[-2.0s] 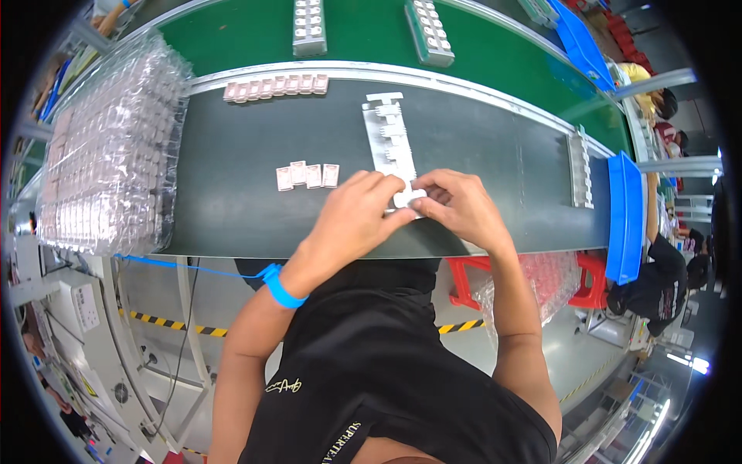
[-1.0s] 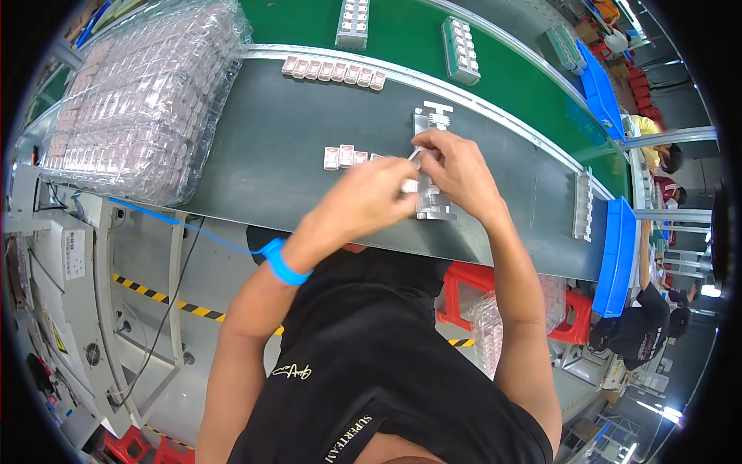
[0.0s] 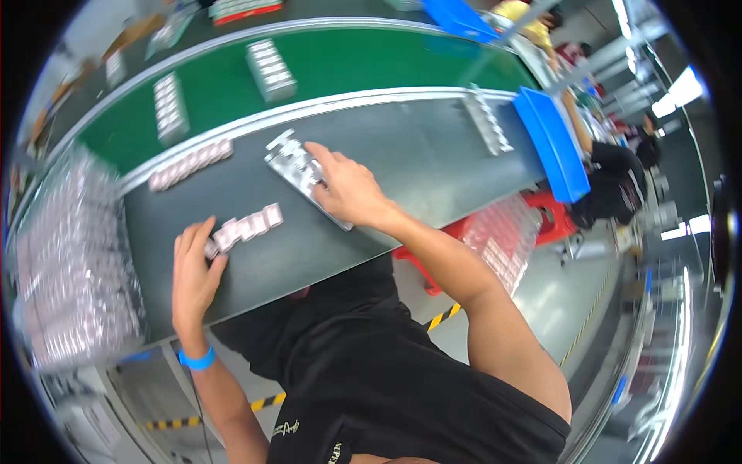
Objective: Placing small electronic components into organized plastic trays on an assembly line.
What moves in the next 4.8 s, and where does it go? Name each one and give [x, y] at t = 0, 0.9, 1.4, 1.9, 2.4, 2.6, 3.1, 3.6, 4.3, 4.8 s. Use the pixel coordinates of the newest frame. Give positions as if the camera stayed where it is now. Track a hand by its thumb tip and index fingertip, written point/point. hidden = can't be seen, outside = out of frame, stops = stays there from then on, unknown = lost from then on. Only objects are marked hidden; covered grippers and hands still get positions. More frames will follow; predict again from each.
metal fixture: [306, 177] [499, 123] stops
metal fixture: [270, 70] [270, 70] [270, 70] [270, 70] [270, 70] [270, 70] [270, 70] [270, 70] [224, 73] [333, 88]
row of eight small pink components: [190, 165] [190, 165] [190, 165] [190, 165] [195, 157] [196, 159] [197, 159] [202, 155] stops
row of four small pink components: [240, 230] [248, 223] [252, 223] [305, 141] [266, 133] [266, 134] [261, 134] [274, 130] stops
small pink component: [211, 248] [220, 243] [232, 234] [236, 186] [242, 141] [242, 141] [241, 142] [248, 138] stops
small pink component: [272, 216] [272, 216] [274, 216] [324, 137] [290, 125] [289, 125] [280, 127] [299, 125] stops
left hand: [219, 258]/[211, 220] [231, 251]/[226, 219] [244, 240]/[237, 214] [289, 153]/[289, 138] [214, 167]/[212, 144] [186, 179]/[173, 156] [166, 187]/[153, 164] [168, 191]/[156, 161] [165, 195]/[153, 165] [158, 200]/[147, 170]
right hand: [323, 186]/[317, 144] [481, 122]/[483, 103] [274, 233]/[259, 207] [315, 146]/[312, 131] [286, 136]/[282, 119] [285, 137]/[279, 117] [279, 148]/[271, 112] [256, 115]/[271, 70] [257, 88]/[251, 58] [370, 108]/[355, 74]

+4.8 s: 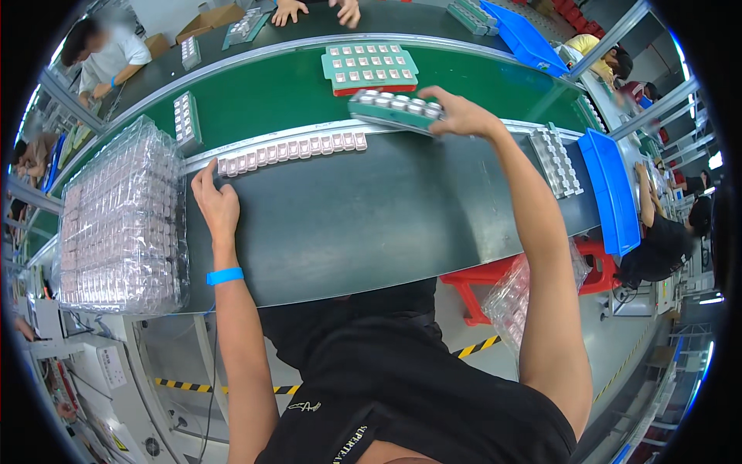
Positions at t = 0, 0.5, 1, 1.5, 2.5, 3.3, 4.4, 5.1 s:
metal fixture: [398, 111] [473, 174] stops
metal fixture with green side strips: [187, 122] [187, 122] [187, 122] [187, 122] [187, 122] hidden [161, 128] [242, 44]
green side strip: hidden [455, 174] [449, 185] [444, 183] [571, 152] [568, 158] stops
green side strip: hidden hidden [476, 182] [487, 175] [574, 152] [570, 157] stops
left hand: [219, 189]/[212, 159] [290, 189]/[296, 164] [448, 181]/[436, 173] [444, 185]/[432, 177] [399, 191]/[400, 177] [287, 207]/[289, 196] [242, 229]/[241, 224] [230, 223]/[231, 218]
right hand: [433, 132]/[422, 97] [470, 214]/[495, 176] [474, 183]/[464, 181] [487, 178]/[477, 171] [567, 166]/[569, 157] [450, 117]/[443, 102] [159, 149]/[161, 125] [244, 62]/[261, 49]

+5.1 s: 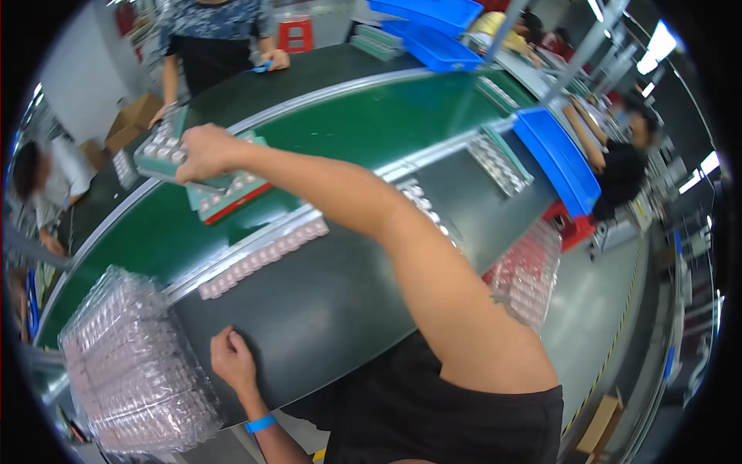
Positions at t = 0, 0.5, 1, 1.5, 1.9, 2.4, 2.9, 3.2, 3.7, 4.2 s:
metal fixture: [427, 211] [427, 211] [427, 211] [425, 223] [397, 246] [396, 246] [396, 248] [401, 250] [394, 250] [394, 250]
metal fixture with green side strips: [176, 161] [458, 162] [449, 177] [448, 191] stops
small pink component: hidden hidden hidden hidden hidden hidden [408, 273] [408, 274] [355, 294] [359, 296]
small pink component: hidden hidden hidden hidden hidden hidden [421, 265] [439, 253] [373, 301] [375, 302]
left hand: [231, 334]/[229, 328] [225, 331]/[224, 325] [230, 329]/[229, 323] [334, 307]/[335, 298] [418, 290]/[405, 265] [420, 292]/[416, 281] [412, 295]/[409, 282] [418, 277]/[408, 269] [348, 295]/[347, 282] [379, 310]/[370, 290]
right hand: [185, 180]/[196, 158] [451, 169]/[462, 150] [449, 186]/[461, 162] [429, 235]/[434, 200] [412, 253]/[414, 219] [424, 269]/[423, 259] [421, 269]/[417, 261] [441, 256]/[439, 248] [382, 299]/[367, 291] [408, 252]/[413, 249]

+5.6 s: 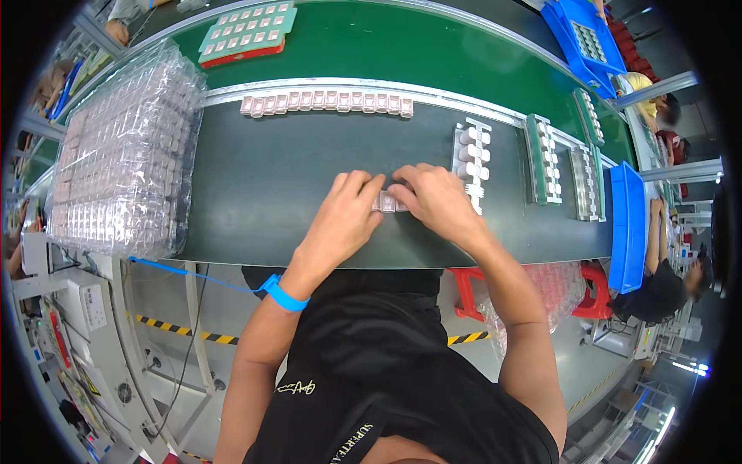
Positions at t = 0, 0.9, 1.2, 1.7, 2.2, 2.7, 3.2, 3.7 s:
small pink component: [376, 201] [363, 204] [365, 203] [311, 169] [263, 140] [224, 118] [224, 113] [225, 108]
small pink component: [388, 202] [373, 204] [376, 203] [360, 198] [237, 124] [236, 113] [236, 109] [237, 105]
left hand: [378, 213]/[384, 178] [360, 214]/[365, 189] [363, 215]/[367, 189] [354, 211]/[356, 188] [235, 133]/[231, 115] [218, 130]/[216, 105] [226, 122]/[228, 106] [236, 117]/[238, 103]
right hand: [397, 190]/[400, 180] [374, 219]/[360, 171] [386, 213]/[365, 170] [387, 212]/[378, 169] [423, 216]/[420, 174] [434, 228]/[432, 188] [433, 236]/[430, 198] [437, 240]/[433, 203]

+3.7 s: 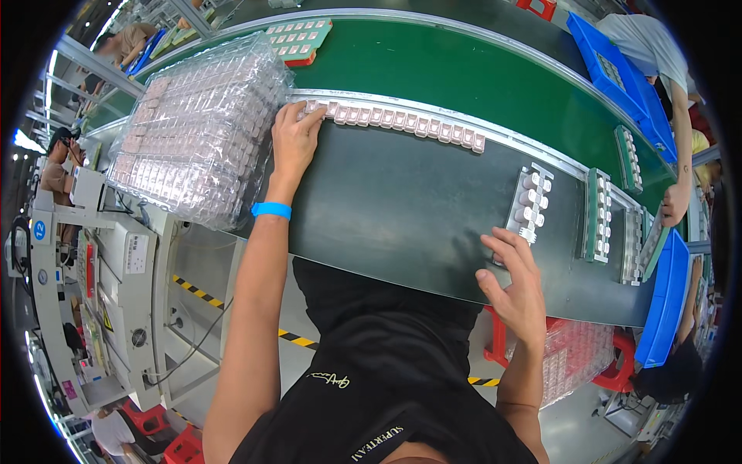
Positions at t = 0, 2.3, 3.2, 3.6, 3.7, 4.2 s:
small pink component: hidden hidden [488, 216] [474, 214] stops
small pink component: hidden hidden hidden [538, 201] [534, 199] [499, 207]
left hand: [317, 121]/[321, 108] [366, 138]/[377, 123] [448, 194]/[456, 187] [455, 212]/[463, 193] [460, 224]/[471, 199] [464, 222]/[474, 201]
right hand: [483, 275]/[486, 239] [669, 254]/[675, 239] [493, 217]/[493, 204] [535, 200]/[541, 195] [532, 200]/[539, 195] [505, 211]/[504, 197]

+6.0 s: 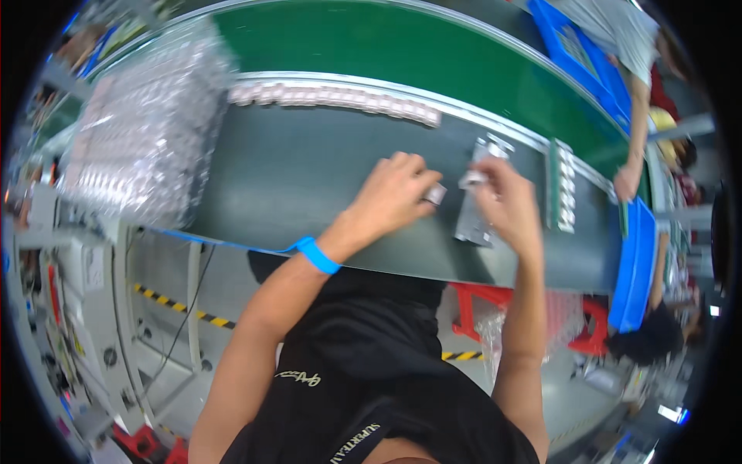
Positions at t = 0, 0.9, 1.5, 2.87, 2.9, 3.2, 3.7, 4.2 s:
small pink component: [435, 194] hidden hidden hidden hidden hidden [405, 179] [405, 179]
small pink component: [473, 179] [442, 197] [419, 185] hidden hidden hidden [415, 181] [415, 181]
small pink component: hidden [487, 171] [432, 189] hidden hidden hidden [427, 187] [427, 187]
small pink component: hidden hidden hidden [290, 90] [290, 90] [283, 67] [296, 66] [287, 81]
left hand: [425, 206]/[435, 180] [438, 206]/[441, 187] [415, 196]/[419, 168] [283, 125]/[278, 106] [283, 125]/[277, 106] [284, 124]/[277, 102] [283, 125]/[276, 108] [283, 125]/[276, 109]
right hand: [482, 185]/[478, 169] [490, 173]/[487, 163] [434, 174]/[441, 173] [289, 102]/[289, 71] [289, 102]/[288, 70] [285, 75]/[285, 58] [294, 65]/[294, 60] [287, 88]/[292, 67]

